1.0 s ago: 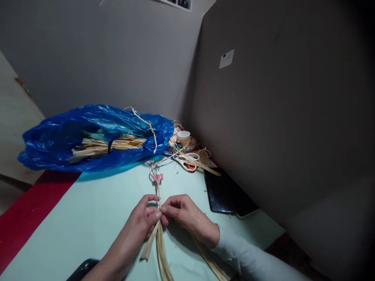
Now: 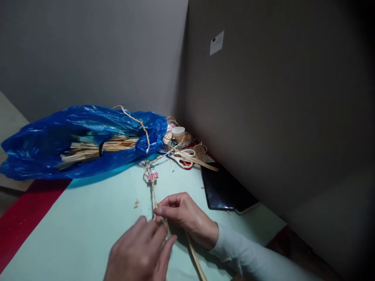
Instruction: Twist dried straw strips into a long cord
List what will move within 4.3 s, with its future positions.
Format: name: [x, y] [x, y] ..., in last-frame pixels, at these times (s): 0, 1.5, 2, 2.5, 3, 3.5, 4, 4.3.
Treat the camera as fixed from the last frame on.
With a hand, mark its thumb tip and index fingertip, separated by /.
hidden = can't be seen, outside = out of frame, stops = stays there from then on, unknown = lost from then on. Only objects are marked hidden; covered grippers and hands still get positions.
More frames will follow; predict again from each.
wide dried straw strip: hidden hidden hidden hidden [144, 229] [127, 258] [130, 258] [125, 265]
left hand: [158, 233]/[163, 227] [161, 210]/[160, 207] unknown
right hand: [152, 212]/[156, 219] [158, 214]/[158, 220] [160, 215]/[160, 220] [160, 217]/[160, 219] [156, 213]/[159, 218] [157, 212]/[159, 218] [159, 212]/[160, 218] [160, 214]/[161, 217]

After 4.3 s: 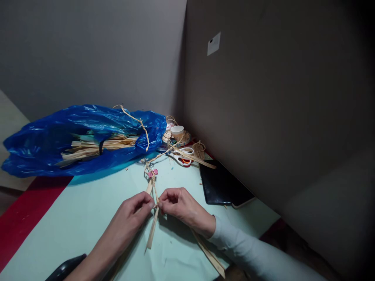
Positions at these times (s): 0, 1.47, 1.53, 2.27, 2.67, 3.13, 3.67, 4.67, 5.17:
twisted straw cord with loose ends: [156, 201] [159, 196] [158, 194] [156, 192] [156, 196] [157, 196] [155, 194] [153, 203] [153, 203]
wide dried straw strip: [126, 254] [144, 214] [145, 213] [144, 238] [138, 245] [136, 240] [136, 244] [99, 258] [114, 260]
right hand: [159, 207]/[161, 210] [158, 198]/[161, 205] [157, 199]/[161, 206] [155, 199]/[158, 206] [156, 201]/[157, 206] [158, 202]/[158, 205] [160, 205]/[157, 206] [156, 205]/[156, 210] [156, 205]/[156, 211]

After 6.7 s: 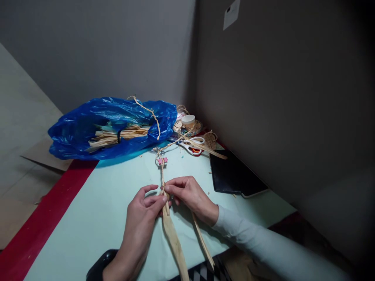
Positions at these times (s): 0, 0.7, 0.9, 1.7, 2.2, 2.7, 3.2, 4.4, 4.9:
wide dried straw strip: [173, 240] [161, 203] [160, 201] [157, 217] [154, 229] [167, 227] [167, 223] hidden [169, 233]
left hand: [169, 192]/[158, 187] [152, 188]/[160, 188] [159, 191]/[160, 192] [169, 190]/[158, 183] [170, 190]/[169, 186] [171, 188]/[168, 199] [165, 191]/[165, 202] [164, 192]/[164, 200] [166, 191]/[167, 197]
right hand: [164, 188]/[162, 194] [169, 189]/[163, 191] [168, 189]/[162, 194] [163, 185]/[162, 192] [165, 186]/[165, 191] [167, 189]/[166, 196] [170, 192]/[166, 196] [165, 212]/[160, 201] [160, 195]/[164, 189]

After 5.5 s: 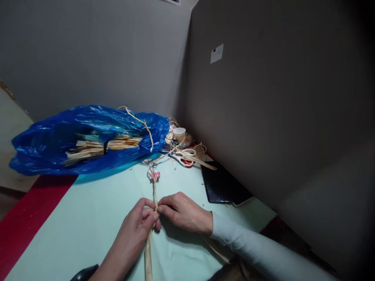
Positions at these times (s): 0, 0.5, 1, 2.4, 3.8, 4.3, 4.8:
pointed dried straw strip: [197, 160] [197, 160] [197, 160] [197, 160] [197, 160] [188, 158] [169, 206]
left hand: [160, 210]/[157, 212] [155, 214]/[155, 222] [159, 222]/[161, 218] [163, 205]/[164, 215] unknown
right hand: [159, 210]/[162, 222] [159, 209]/[159, 226] [161, 204]/[160, 218] [166, 227]/[163, 224] [172, 196]/[169, 198] [187, 163]/[187, 165] [164, 202]/[169, 199]

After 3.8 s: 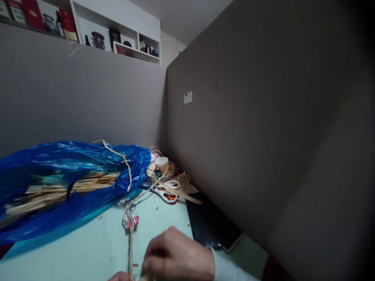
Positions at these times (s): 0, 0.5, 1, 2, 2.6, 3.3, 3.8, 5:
pointed dried straw strip: [182, 194] [171, 193] [145, 273] outside outside outside outside outside
right hand: [150, 256]/[146, 260] [169, 201]/[169, 203] [137, 272]/[145, 264] [147, 253]/outside outside outside [132, 277]/outside [131, 280]/outside

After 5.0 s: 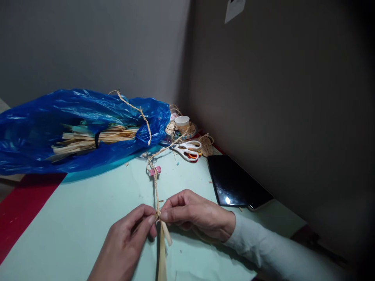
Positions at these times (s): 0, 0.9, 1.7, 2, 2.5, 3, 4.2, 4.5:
twisted straw cord with loose ends: [157, 206] [154, 216] [153, 217] [152, 219] [151, 217] [154, 215] [152, 212] [152, 212]
pointed dried straw strip: [162, 258] [149, 264] outside outside outside [128, 278] hidden hidden
right hand: [160, 218]/[167, 223] [160, 223]/[160, 233] [156, 228]/[157, 235] [155, 228]/[155, 237] [156, 229]/[156, 234] [154, 229]/[160, 233] [156, 228]/[152, 236] [156, 227]/[151, 234]

